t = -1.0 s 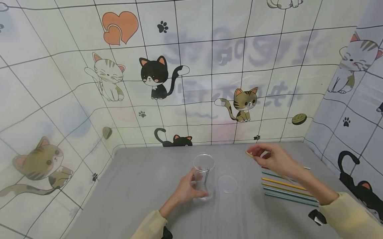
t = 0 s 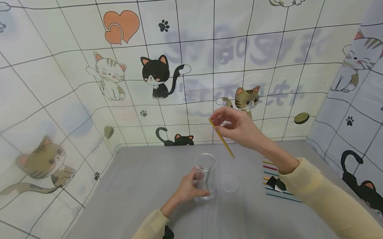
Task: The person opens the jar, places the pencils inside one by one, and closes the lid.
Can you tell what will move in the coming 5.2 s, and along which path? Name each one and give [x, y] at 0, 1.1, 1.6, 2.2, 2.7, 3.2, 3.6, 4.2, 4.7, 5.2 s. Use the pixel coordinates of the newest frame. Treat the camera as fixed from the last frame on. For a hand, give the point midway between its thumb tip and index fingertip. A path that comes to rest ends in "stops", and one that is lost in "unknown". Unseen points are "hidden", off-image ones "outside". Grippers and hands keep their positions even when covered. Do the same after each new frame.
yellow pencil: [223, 139] [204, 143] [199, 154] [200, 164] [201, 171] [204, 180] stops
right hand: [216, 124] [201, 128] [197, 139] [202, 152] [204, 161] [208, 158] [217, 149] [232, 151] [245, 159] [259, 171]

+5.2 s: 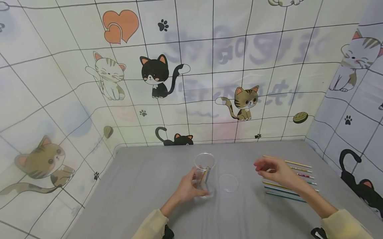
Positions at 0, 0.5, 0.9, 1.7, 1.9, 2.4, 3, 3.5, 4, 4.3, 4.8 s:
dark green pencil: [293, 199] [293, 199] [293, 199] [293, 199] [293, 199] [293, 199] [295, 199] [293, 190] [283, 181] [275, 171] [255, 157]
right hand: [258, 170] [269, 181] [272, 185] [274, 190] [274, 191] [274, 193] [274, 196] [273, 186] [265, 171] [259, 161] [241, 149]

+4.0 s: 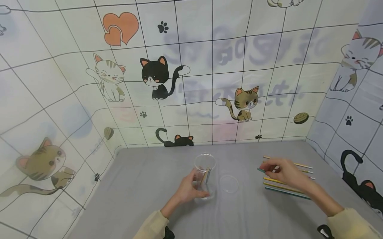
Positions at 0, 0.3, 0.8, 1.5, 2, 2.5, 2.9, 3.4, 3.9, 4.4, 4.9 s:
dark green pencil: [284, 182] [275, 172] [255, 158] [229, 145] [213, 140] [208, 149] [208, 159] [208, 167] [202, 173] [202, 178] [203, 181]
right hand: [265, 172] [259, 162] [241, 150] [223, 134] [214, 131] [208, 140] [207, 150] [207, 159] [206, 163] stops

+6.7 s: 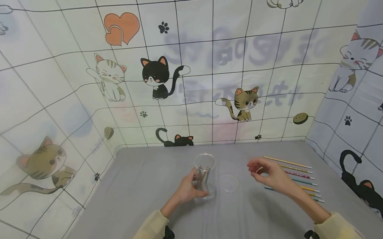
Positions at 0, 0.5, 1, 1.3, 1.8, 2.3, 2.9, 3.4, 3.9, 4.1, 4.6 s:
right hand: [252, 171] [262, 175] [271, 181] [273, 182] [276, 184] [277, 186] [276, 189] stops

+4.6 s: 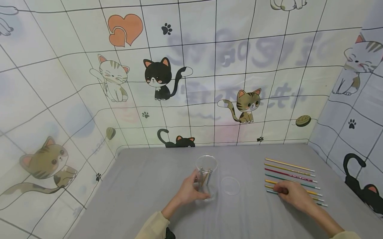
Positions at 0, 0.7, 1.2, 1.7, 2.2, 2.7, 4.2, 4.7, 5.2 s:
dark green pencil: [296, 198] [290, 187] [273, 169] [247, 153] [224, 143] [212, 142] [209, 164] [207, 172] [205, 172]
right hand: [278, 194] [275, 180] [261, 161] [240, 145] [222, 135] [212, 134] [208, 156] [207, 165] [209, 163]

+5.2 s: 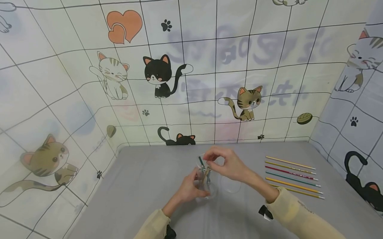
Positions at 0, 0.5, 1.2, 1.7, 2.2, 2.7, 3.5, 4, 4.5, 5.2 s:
right hand: [209, 162] [225, 155] [244, 161] [255, 164] [264, 169] [269, 172] [277, 178] [276, 180] [275, 182] [274, 185]

